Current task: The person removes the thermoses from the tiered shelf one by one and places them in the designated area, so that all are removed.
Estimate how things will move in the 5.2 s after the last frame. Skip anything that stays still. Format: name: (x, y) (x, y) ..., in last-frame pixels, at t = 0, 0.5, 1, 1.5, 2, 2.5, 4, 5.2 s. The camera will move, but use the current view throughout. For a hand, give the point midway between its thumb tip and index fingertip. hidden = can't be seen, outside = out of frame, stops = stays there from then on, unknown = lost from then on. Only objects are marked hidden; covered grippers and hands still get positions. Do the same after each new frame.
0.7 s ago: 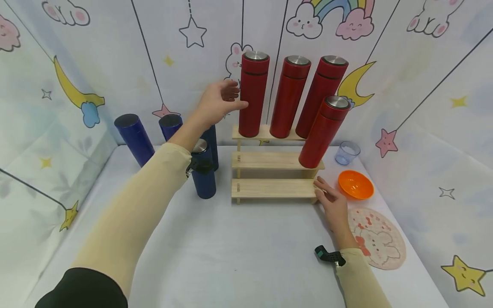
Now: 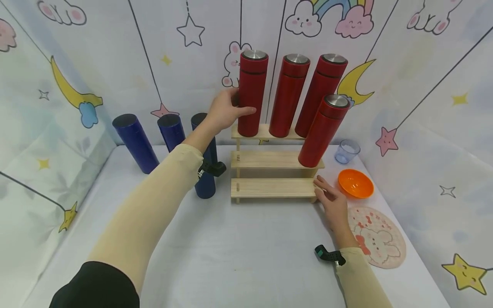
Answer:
red thermos with steel lid: (251, 94) (251, 90) (226, 70) (182, 62) (151, 82) (145, 113) (162, 168) (167, 168)
left hand: (253, 100) (251, 95) (229, 76) (189, 69) (159, 88) (152, 117) (165, 170) (165, 167)

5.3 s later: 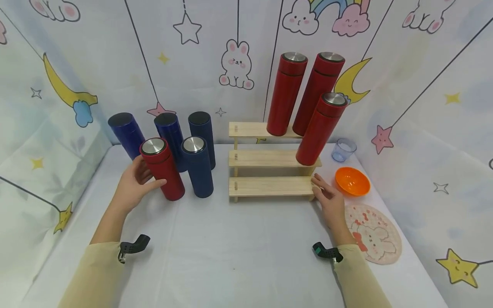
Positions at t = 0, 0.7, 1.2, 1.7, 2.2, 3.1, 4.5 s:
red thermos with steel lid: (285, 94) (285, 94) (285, 94) (285, 94) (285, 94) (284, 91) (135, 63)
left hand: (160, 164) (178, 118) (237, 106) (270, 96) (281, 96) (284, 96) (143, 74)

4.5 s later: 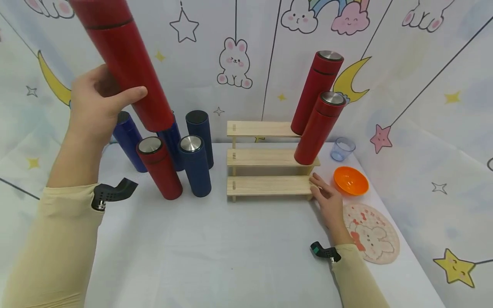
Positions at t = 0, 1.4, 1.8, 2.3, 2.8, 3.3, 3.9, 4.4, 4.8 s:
red thermos with steel lid: (129, 62) (96, 141) (108, 161) (115, 169) (116, 169) stops
left hand: (139, 73) (100, 144) (111, 162) (118, 171) (119, 171) (88, 154) (102, 129) (192, 139) (239, 141)

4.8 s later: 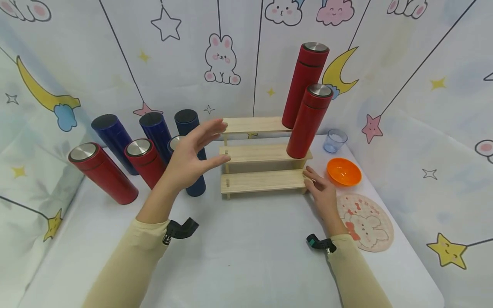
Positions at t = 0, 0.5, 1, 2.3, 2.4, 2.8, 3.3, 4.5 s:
red thermos with steel lid: (308, 121) (308, 121) (308, 121) (310, 122) (310, 122) (306, 124) (290, 131) (217, 155)
left hand: (227, 139) (269, 133) (291, 131) (308, 128) (307, 128) (305, 131) (291, 138) (216, 164)

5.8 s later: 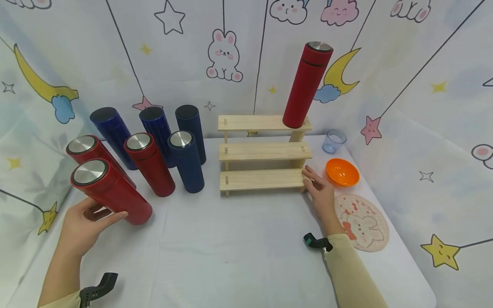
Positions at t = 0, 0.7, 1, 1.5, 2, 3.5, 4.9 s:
left hand: (119, 198) (122, 202) (123, 203) (123, 203) (83, 187) (285, 101) (302, 99)

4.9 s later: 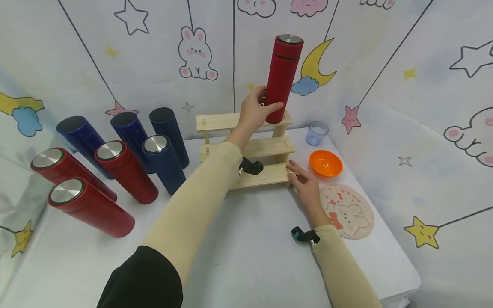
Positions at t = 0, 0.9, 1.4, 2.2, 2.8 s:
red thermos with steel lid: (281, 80) (274, 83) (247, 102) (197, 156) (156, 185)
left hand: (278, 93) (273, 98) (248, 117) (197, 171) (160, 198)

